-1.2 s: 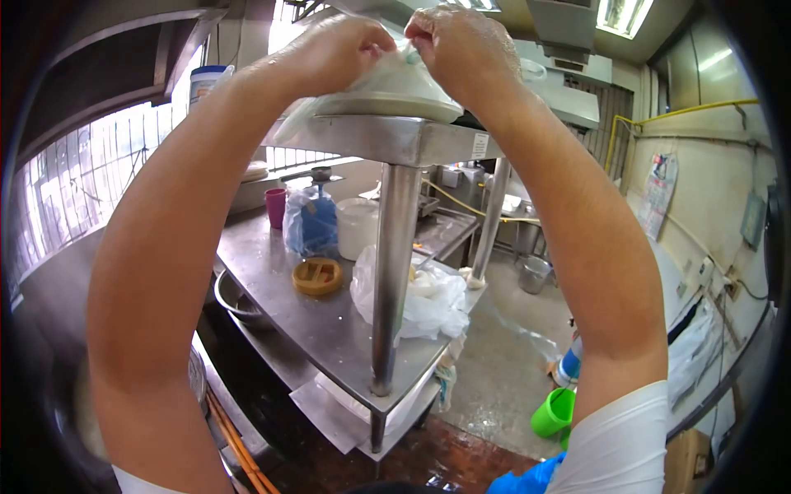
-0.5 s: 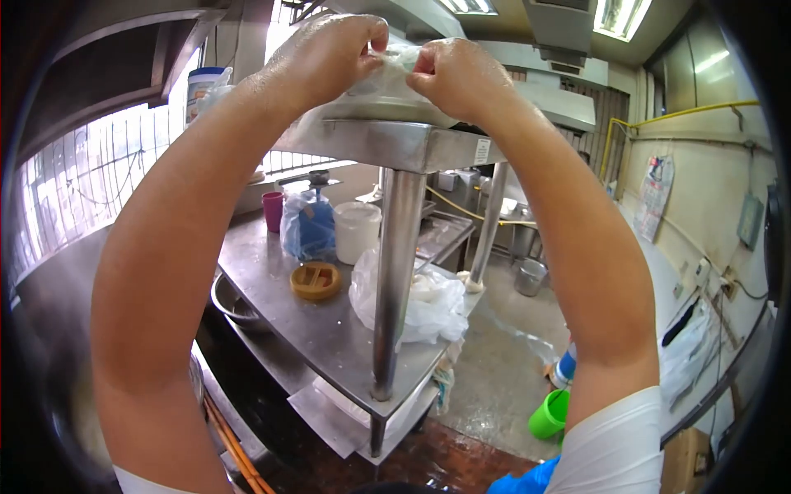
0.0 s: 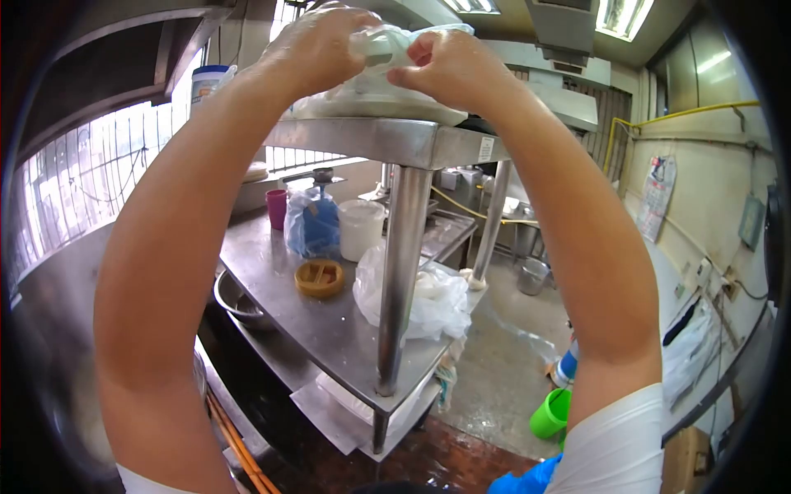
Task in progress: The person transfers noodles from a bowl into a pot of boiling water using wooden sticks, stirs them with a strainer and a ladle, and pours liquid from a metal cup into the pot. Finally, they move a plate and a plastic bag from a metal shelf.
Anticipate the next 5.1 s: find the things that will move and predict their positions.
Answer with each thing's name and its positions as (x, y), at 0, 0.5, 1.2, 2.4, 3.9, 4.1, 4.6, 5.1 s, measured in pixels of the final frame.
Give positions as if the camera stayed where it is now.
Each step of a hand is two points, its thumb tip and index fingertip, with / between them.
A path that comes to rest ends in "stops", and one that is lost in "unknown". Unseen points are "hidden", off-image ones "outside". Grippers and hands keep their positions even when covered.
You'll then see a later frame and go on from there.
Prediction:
translucent white plastic bag: (377, 82) (361, 71) (403, 64) (346, 59) (392, 64) (378, 70) (387, 92) (414, 61)
large white plate: (386, 110) (386, 110) (386, 110) hidden (372, 99) (384, 98) (401, 95) (418, 93)
left hand: (370, 44)/(366, 24) (301, 24)/(298, 32) (380, 36)/(359, 41) (345, 61)/(361, 39) (335, 59)/(344, 51) (348, 86)/(363, 78) (397, 84)/(395, 70) (379, 87)/(382, 62)
right hand: (400, 68)/(416, 63) (442, 75)/(453, 65) (519, 42)/(518, 56) (356, 107)/(351, 87) (457, 100)/(414, 82) (462, 103)/(417, 86) (439, 95)/(420, 78) (479, 111)/(474, 75)

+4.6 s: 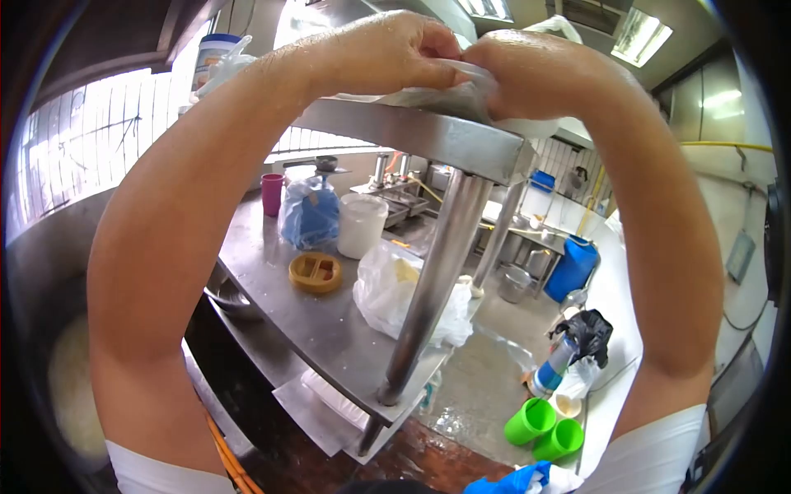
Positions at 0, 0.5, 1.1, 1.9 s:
translucent white plastic bag: (451, 89) (479, 61) (366, 91) (537, 123)
large white plate: (460, 95) (476, 96) (521, 94) (514, 59)
left hand: (467, 82)/(458, 66) (430, 80)/(430, 54) (415, 86)/(413, 72) unknown
right hand: (502, 103)/(480, 80) (539, 128)/(537, 90) (594, 151)/(600, 116) (597, 100)/(601, 88)

